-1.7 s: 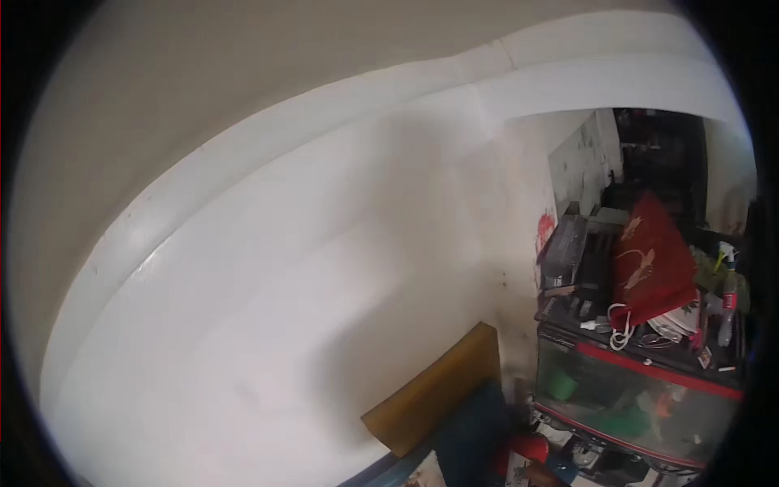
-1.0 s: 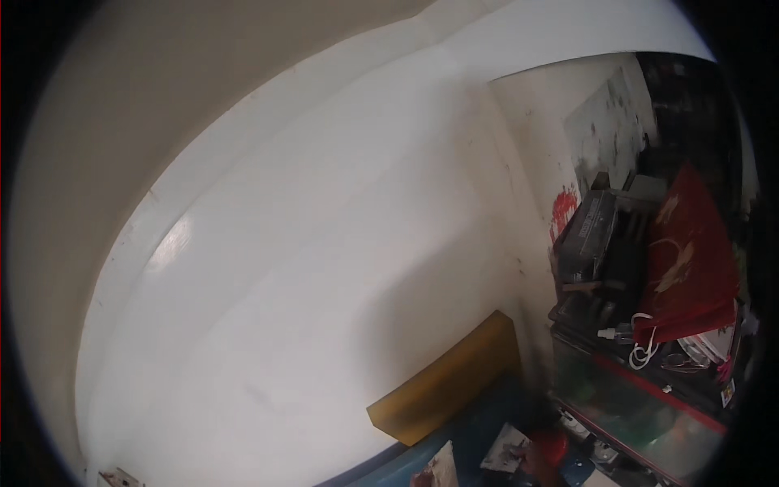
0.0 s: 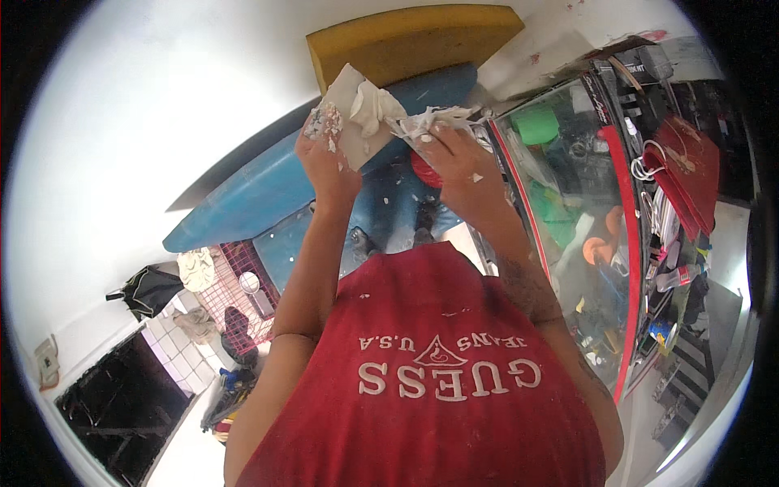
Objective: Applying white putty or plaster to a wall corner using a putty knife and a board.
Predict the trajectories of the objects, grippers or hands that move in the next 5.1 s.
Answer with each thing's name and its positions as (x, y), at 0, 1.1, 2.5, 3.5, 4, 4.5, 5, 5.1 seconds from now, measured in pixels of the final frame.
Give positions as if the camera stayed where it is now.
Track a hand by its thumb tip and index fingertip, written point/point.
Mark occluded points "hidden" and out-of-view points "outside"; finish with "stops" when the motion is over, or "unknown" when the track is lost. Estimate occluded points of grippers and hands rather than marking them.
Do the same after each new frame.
small square putty board: (355, 117) (339, 168) (385, 118) (412, 109) (400, 124) (388, 125) stops
wide putty knife with dark grip: (428, 127) (482, 143) hidden hidden hidden hidden hidden hidden
left hand: (356, 117)/(344, 106) (332, 186)/(333, 170) (387, 137)/(384, 119) (417, 125)/(413, 110) (402, 140)/(397, 124) (388, 139)/(386, 124) stops
right hand: (443, 163)/(426, 139) (486, 162)/(494, 137) unknown

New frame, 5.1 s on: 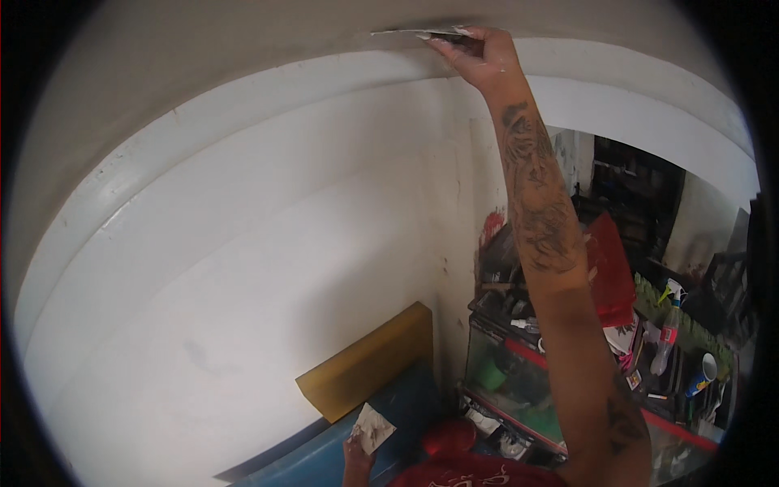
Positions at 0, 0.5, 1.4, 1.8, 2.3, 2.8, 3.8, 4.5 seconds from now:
wide putty knife with dark grip: (425, 33) (420, 71) (407, 53) (411, 51) (469, 36) (405, 68) (465, 34) (420, 62)
left hand: (369, 436)/(369, 428) (375, 440)/(373, 427) (360, 450)/(358, 443) (366, 453)/(361, 442) (368, 452)/(365, 441) (369, 449)/(364, 439) (371, 458)/(366, 446) (380, 452)/(376, 440)
right hand: (465, 27)/(447, 28) (460, 71)/(443, 66) (421, 44)/(414, 40) (440, 45)/(429, 44) (492, 34)/(477, 33) (433, 56)/(422, 61) (491, 35)/(474, 35) (445, 57)/(435, 55)

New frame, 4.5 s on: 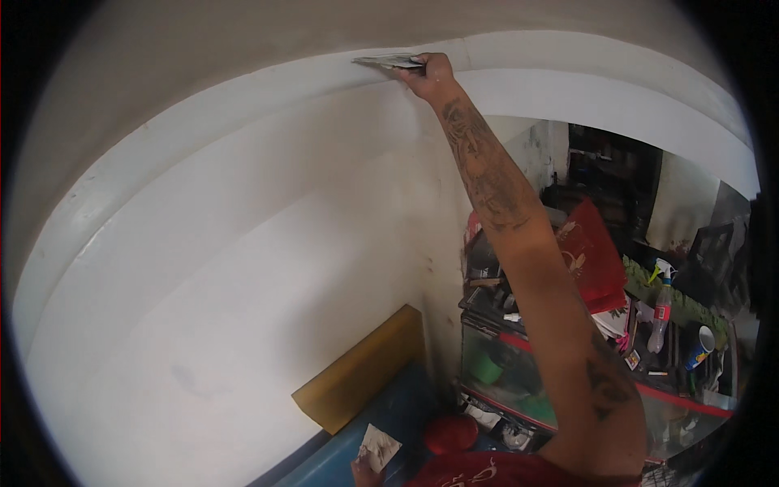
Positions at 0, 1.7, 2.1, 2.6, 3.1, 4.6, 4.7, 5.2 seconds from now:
small square putty board: (379, 447) (380, 392) (370, 413) (356, 424) (372, 431) (391, 473) (388, 469) (359, 449)
wide putty knife with dark grip: (391, 62) (461, 361) (409, 412) (426, 431) (404, 426) outside (407, 484) (399, 431)
left hand: (385, 460)/(378, 449) (342, 394)/(356, 382) (352, 413)/(353, 405) (332, 427)/(334, 418) (353, 429)/(357, 424) (391, 472)/(389, 466) (382, 469)/(380, 464) (341, 444)/(352, 437)
right hand: (416, 56)/(405, 54) (473, 373)/(479, 355) (416, 425)/(413, 411) (431, 431)/(420, 418) (415, 440)/(402, 429) outside/(406, 480) (413, 481)/(410, 468) (405, 444)/(400, 429)

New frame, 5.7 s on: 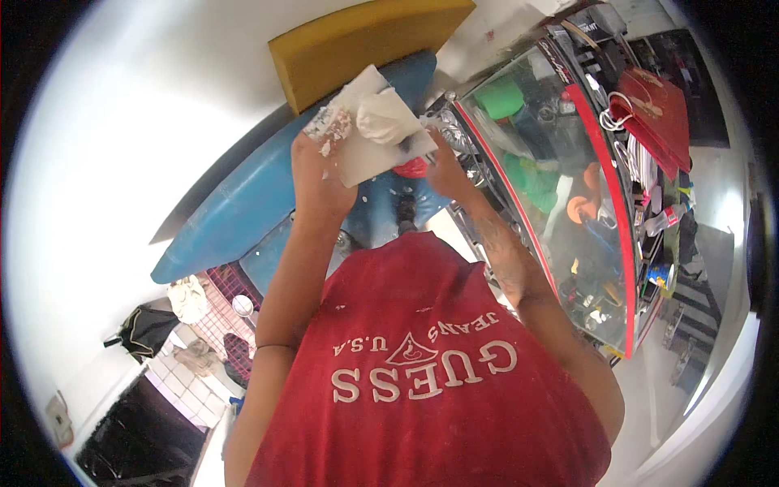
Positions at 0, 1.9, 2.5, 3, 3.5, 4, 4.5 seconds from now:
small square putty board: (370, 127) (321, 164) (325, 163) (334, 170) (347, 150) (335, 2) outside
wide putty knife with dark grip: (430, 131) (437, 152) (441, 149) (438, 152) (636, 26) hidden hidden
left hand: (344, 119)/(353, 105) (306, 161)/(314, 151) (297, 157)/(311, 153) (315, 171)/(321, 161) (331, 158)/(329, 139) outside outside
right hand: (433, 165)/(423, 136) (432, 162)/(455, 129) (450, 154)/(443, 138) (453, 162)/(447, 147) (657, 52)/(651, 30) unknown

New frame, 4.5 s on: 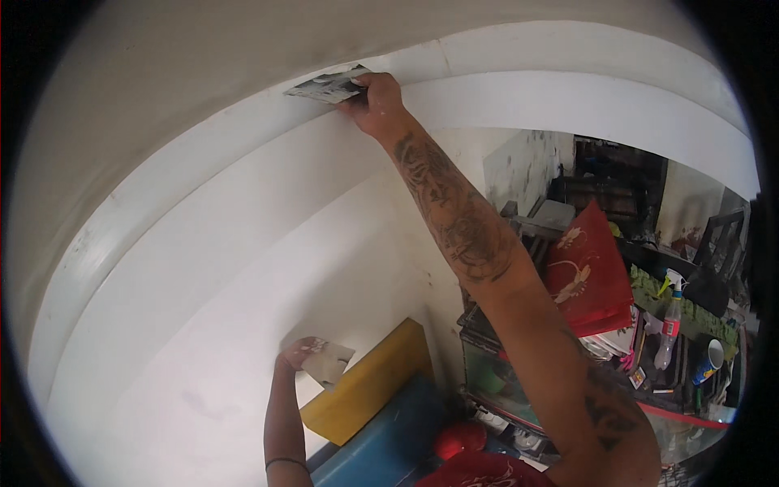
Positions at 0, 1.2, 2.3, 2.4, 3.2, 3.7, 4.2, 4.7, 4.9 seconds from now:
wide putty knife with dark grip: (331, 85) (372, 54) (359, 75) (361, 68) (458, 48) (377, 74) (365, 67) (370, 73) (372, 72)
right hand: (357, 78)/(347, 77) (415, 45)/(401, 45) (388, 67)/(374, 62) (391, 62)/(376, 57) (487, 61)/(468, 63) (410, 67)/(394, 65) (396, 55)/(379, 52) (397, 64)/(381, 61) (398, 64)/(384, 60)

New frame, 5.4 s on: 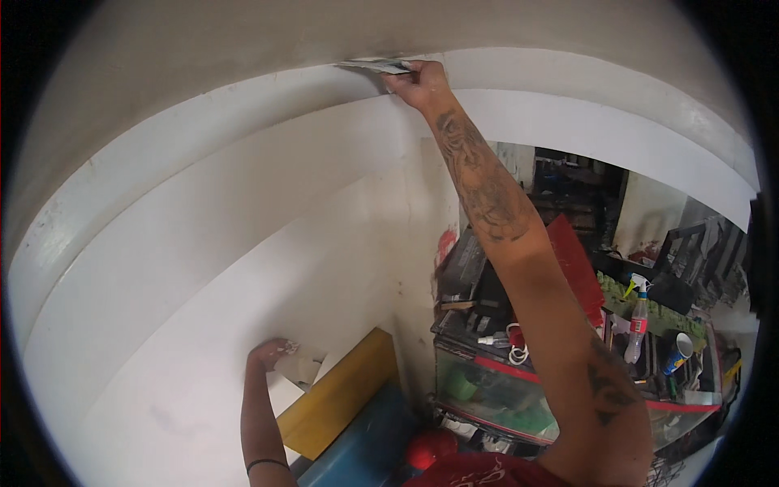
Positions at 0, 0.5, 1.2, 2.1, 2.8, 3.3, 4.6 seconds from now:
small square putty board: (299, 365) (299, 366) (298, 369) (302, 364) (297, 366) (367, 413) (336, 464)
wide putty knife with dark grip: (377, 66) (460, 51) (360, 75) (418, 52) (597, 276) (435, 394) (368, 464)
left hand: (290, 352)/(294, 347) (291, 352)/(296, 345) (289, 354)/(295, 346) (292, 356)/(297, 347) (287, 356)/(293, 347) (332, 412)/(344, 403) (323, 465)/(328, 458)
right hand: (412, 63)/(397, 58) (489, 56)/(473, 50) (394, 75)/(380, 69) (448, 47)/(429, 46) (618, 296)/(613, 272) (439, 417)/(441, 399) (383, 481)/(368, 473)

